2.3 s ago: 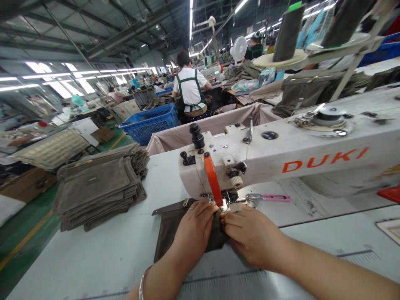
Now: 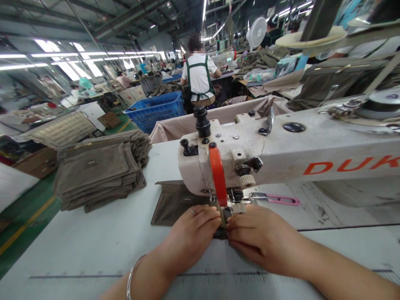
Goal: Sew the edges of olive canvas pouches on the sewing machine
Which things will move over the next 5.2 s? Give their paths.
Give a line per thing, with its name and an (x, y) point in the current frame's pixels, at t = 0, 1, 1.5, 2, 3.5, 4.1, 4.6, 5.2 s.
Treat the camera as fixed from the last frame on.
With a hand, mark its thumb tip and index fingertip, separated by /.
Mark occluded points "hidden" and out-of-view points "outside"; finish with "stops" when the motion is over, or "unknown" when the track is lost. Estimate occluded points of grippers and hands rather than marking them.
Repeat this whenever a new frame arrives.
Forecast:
olive canvas pouch: (186, 206) (186, 205) (184, 192) (181, 186) (205, 257) (204, 254) (204, 251) (206, 250)
left hand: (216, 227)/(225, 221) (217, 225)/(226, 228) (216, 211)/(221, 214) (211, 201)/(214, 204) (188, 229)/(185, 211) outside/(233, 298) outside outside

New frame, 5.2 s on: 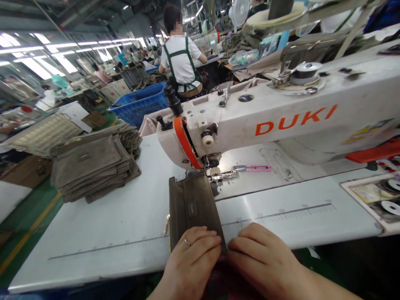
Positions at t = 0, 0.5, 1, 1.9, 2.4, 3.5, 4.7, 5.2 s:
olive canvas pouch: (196, 213) (195, 214) (191, 201) (185, 178) (177, 164) (182, 206) (175, 185) (174, 178)
left hand: (217, 254)/(227, 250) (216, 253)/(227, 253) (210, 233)/(217, 232) (199, 196)/(210, 195) (198, 181)/(206, 181) (216, 229)/(212, 200) (204, 197)/(210, 184) (201, 193)/(204, 187)
right hand: (237, 258)/(232, 264) (234, 258)/(227, 256) (223, 236)/(218, 235) (219, 201)/(209, 200) (217, 189)/(209, 186) (220, 192)/(212, 192) (223, 192)/(211, 190) (221, 181)/(227, 187)

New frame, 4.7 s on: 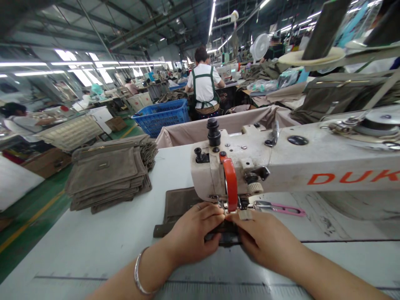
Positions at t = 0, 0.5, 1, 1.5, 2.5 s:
olive canvas pouch: (188, 212) (188, 202) (187, 209) (186, 199) (185, 197)
left hand: (219, 234)/(228, 219) (216, 227)/(222, 222) (221, 225)/(227, 228) (219, 215)/(224, 217) (218, 209)/(223, 212)
right hand: (243, 231)/(228, 225) (241, 217)/(247, 225) (236, 230)/(228, 230) (235, 219)/(225, 217) (234, 214)/(226, 214)

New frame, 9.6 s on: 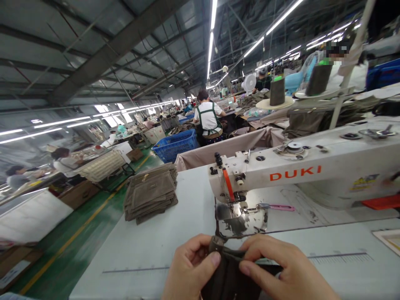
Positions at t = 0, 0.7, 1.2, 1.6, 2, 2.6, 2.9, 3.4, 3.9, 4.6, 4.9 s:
olive canvas pouch: (228, 273) (213, 278) (209, 222) (209, 229) (210, 233) (210, 231) (209, 232) (211, 231) (211, 229) (210, 220) (210, 220)
metal swing-away seam guide: (262, 207) (262, 207) (262, 207) (262, 207) (262, 207) (262, 207) (262, 207) (256, 216) (246, 207) stops
left hand: (222, 254)/(222, 249) (222, 254)/(221, 254) (226, 201)/(228, 197) (229, 221)/(235, 213) (231, 220)/(237, 215) (231, 220)/(235, 215) (231, 221)/(236, 216) (234, 244)/(238, 225) (233, 233)/(242, 224) (234, 230)/(241, 223) (233, 232)/(240, 228)
right hand: (246, 265)/(247, 271) (243, 289)/(222, 295) (239, 223)/(235, 226) (241, 233)/(234, 231) (243, 235)/(236, 234) (242, 232)/(235, 230) (241, 235)/(236, 233) (269, 214)/(260, 211) (250, 243)/(249, 248) (249, 236)/(243, 241) (251, 237)/(245, 241)

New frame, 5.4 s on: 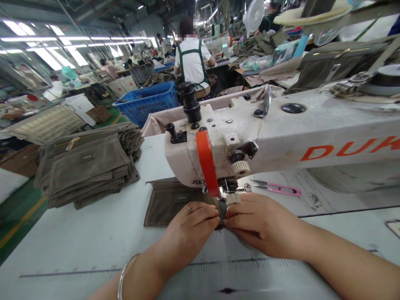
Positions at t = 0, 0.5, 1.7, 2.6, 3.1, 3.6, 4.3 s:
olive canvas pouch: (181, 203) (180, 204) (176, 181) (169, 218) (202, 249) (199, 253) (193, 252)
left hand: (215, 227)/(224, 221) (215, 224)/(223, 219) (210, 199)/(215, 200) (209, 201)/(216, 198) (203, 223)/(212, 203) (178, 231)/(179, 214) outside/(186, 279)
right hand: (236, 227)/(226, 232) (233, 228)/(224, 231) (228, 216)/(216, 204) (230, 219)/(217, 207) (233, 218)/(218, 212) (224, 224)/(221, 218) outside/(223, 289)

